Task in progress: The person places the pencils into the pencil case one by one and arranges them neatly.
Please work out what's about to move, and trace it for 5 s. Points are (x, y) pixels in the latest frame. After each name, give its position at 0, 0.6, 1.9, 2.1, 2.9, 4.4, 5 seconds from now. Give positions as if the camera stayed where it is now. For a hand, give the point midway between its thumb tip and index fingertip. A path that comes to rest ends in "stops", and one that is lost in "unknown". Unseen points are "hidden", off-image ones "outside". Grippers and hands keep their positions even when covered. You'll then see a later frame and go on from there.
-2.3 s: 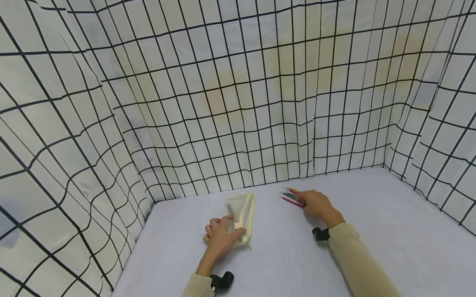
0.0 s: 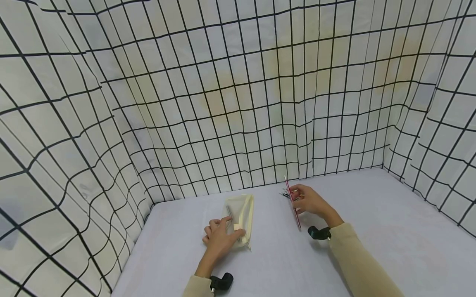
crimson pencil: (293, 204) (287, 206) (269, 217) (264, 221) (252, 221) hidden hidden
right hand: (281, 196) (275, 196) (259, 207) (253, 212) (242, 212) (235, 215) (250, 205)

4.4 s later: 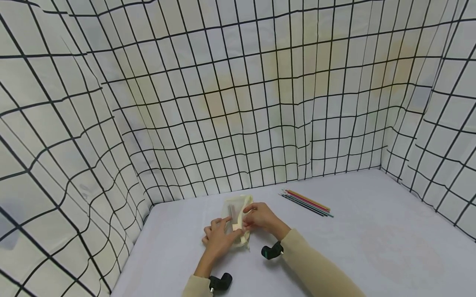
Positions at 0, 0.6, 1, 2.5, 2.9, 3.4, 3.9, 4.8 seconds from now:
right hand: (235, 216) (249, 206) (268, 201) (290, 202) (290, 203) (290, 204) (289, 203) (284, 198)

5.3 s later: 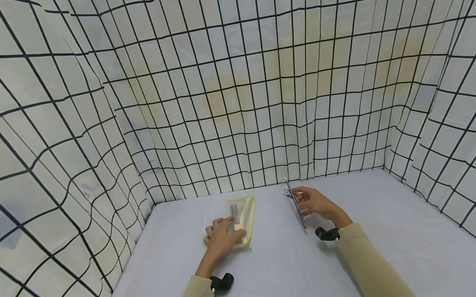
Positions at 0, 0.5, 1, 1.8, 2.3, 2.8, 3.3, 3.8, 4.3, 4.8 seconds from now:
dark navy pencil: (296, 205) (296, 205) (294, 206) (282, 213) (276, 217) (269, 221) (260, 225) (254, 223) (251, 223) (249, 224)
right hand: (285, 198) (285, 199) (282, 197) (272, 203) (265, 208) (258, 213) (249, 218) (244, 216) (240, 214) (237, 214)

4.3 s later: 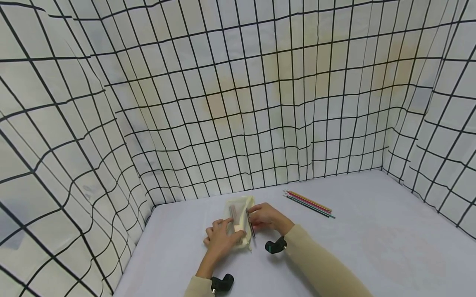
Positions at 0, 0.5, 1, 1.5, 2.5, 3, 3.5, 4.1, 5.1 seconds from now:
right hand: (239, 215) (237, 215) (237, 219) (236, 217) (265, 207) (282, 198) (292, 199) (295, 205) (292, 204)

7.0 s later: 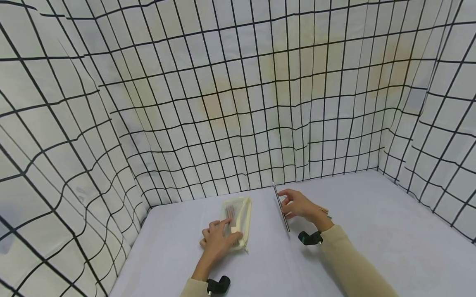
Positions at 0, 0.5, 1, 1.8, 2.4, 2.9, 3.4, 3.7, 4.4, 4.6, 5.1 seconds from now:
black pencil: (282, 209) (278, 211) (270, 214) (256, 223) (251, 222) (245, 223) (243, 224) hidden hidden hidden hidden
right hand: (270, 202) (267, 204) (260, 208) (246, 217) (241, 216) (236, 216) (235, 215) (234, 218) (252, 208) (259, 205) (269, 205)

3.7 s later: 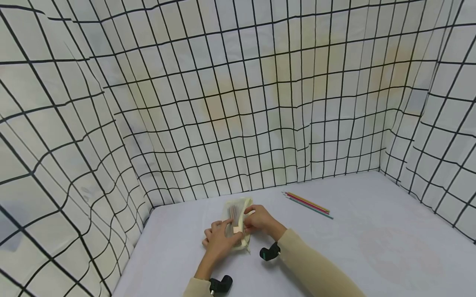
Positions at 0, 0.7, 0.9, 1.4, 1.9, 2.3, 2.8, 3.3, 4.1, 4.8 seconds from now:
right hand: (236, 218) (254, 208) (261, 205) (271, 205) (285, 200) (290, 201) stops

